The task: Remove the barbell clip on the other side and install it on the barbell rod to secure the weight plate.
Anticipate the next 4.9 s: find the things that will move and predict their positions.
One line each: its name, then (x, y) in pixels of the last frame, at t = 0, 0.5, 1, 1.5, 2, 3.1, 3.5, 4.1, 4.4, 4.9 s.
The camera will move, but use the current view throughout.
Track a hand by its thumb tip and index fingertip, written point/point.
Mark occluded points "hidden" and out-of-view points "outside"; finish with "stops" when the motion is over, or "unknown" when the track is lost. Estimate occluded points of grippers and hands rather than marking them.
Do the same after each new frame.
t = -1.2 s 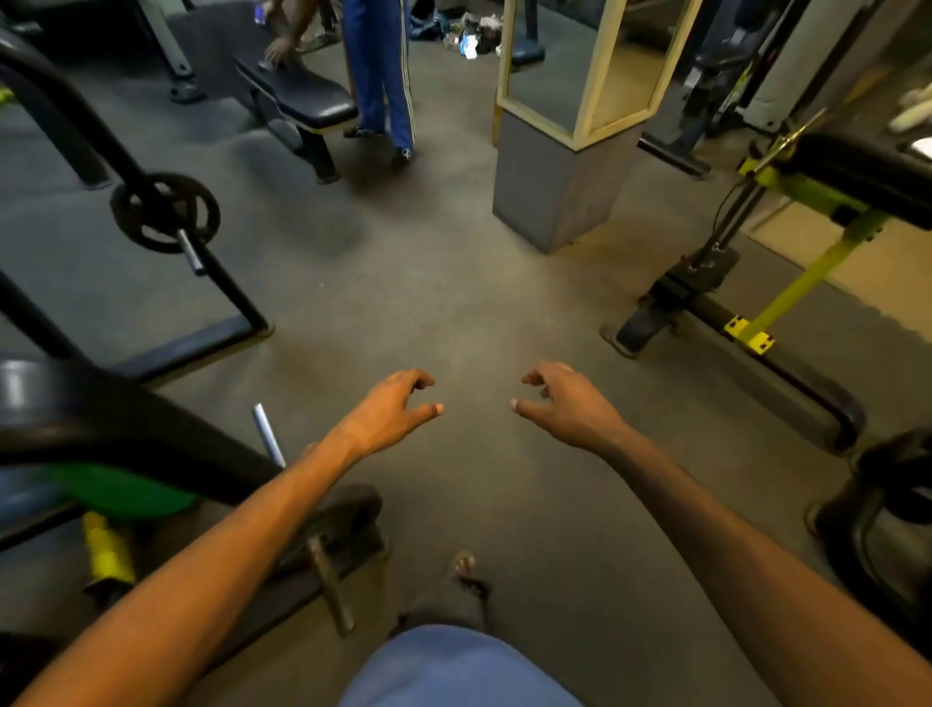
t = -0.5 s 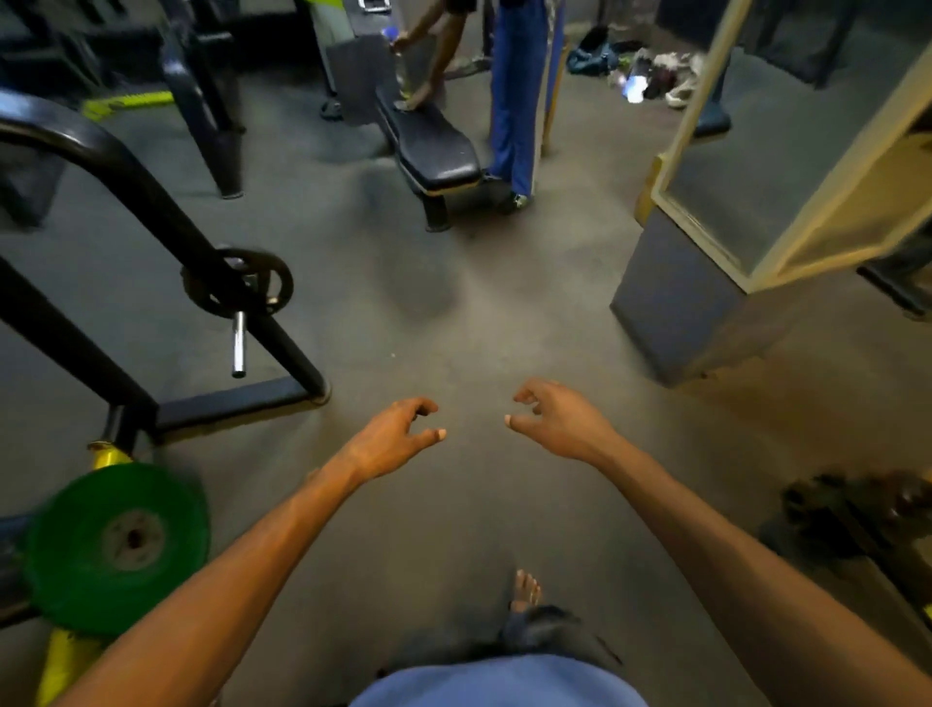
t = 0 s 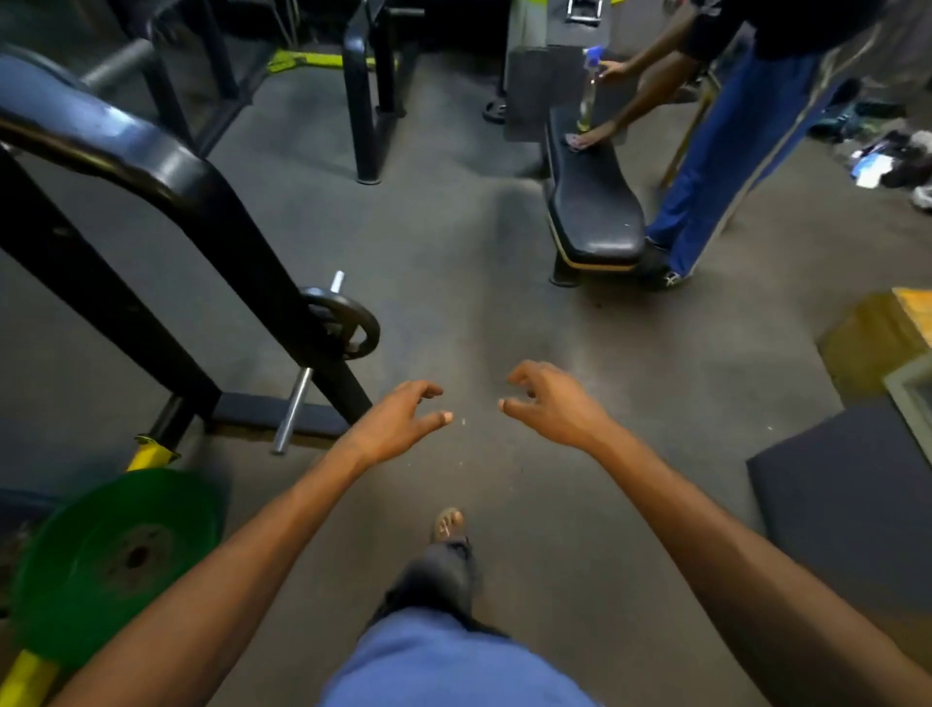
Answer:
red barbell clip: hidden hidden outside outside outside outside outside outside outside (148, 11)
left hand: (452, 415)/(444, 388) (418, 188)/(406, 184) (343, 104)/(326, 105) (212, 55)/(192, 61) (70, 16)/(45, 19) outside outside outside outside (164, 10)/outside
right hand: (500, 402)/(513, 380) (451, 176)/(454, 166) (358, 84)/(350, 80) (217, 35)/(202, 40) outside outside outside outside outside (141, 1)/(124, 9)

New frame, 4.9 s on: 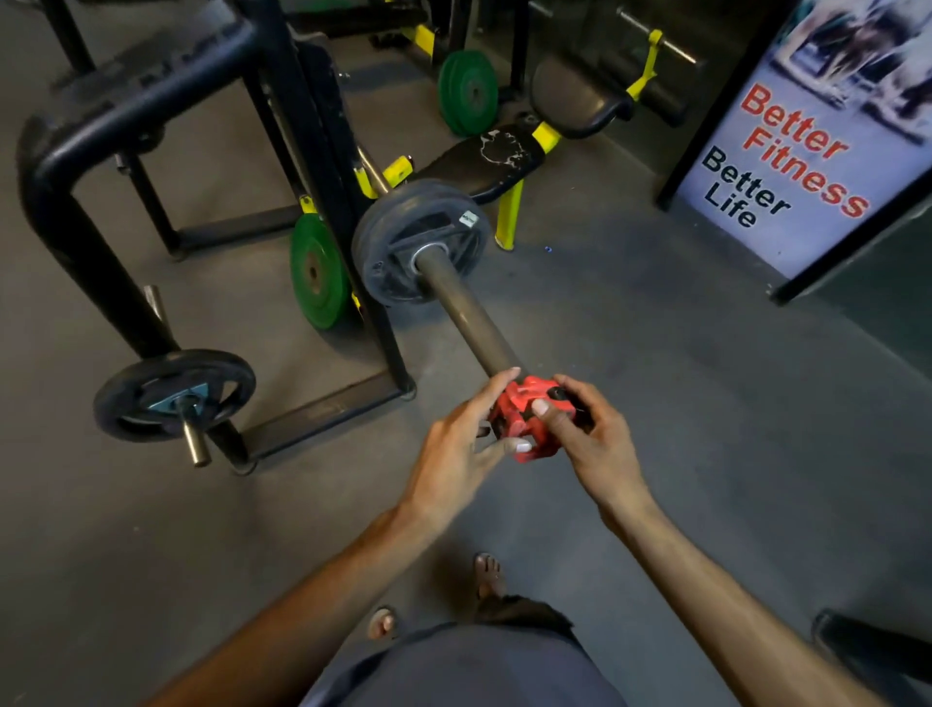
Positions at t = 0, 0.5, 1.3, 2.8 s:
red barbell clip: (533, 415) (546, 418) (463, 294) (443, 259)
left hand: (527, 445)/(513, 368) (543, 452)/(520, 386) (458, 315)/(473, 330) (435, 268)/(435, 279)
right hand: (538, 405)/(548, 379) (551, 427)/(553, 386) (483, 300)/(486, 320) (473, 253)/(464, 267)

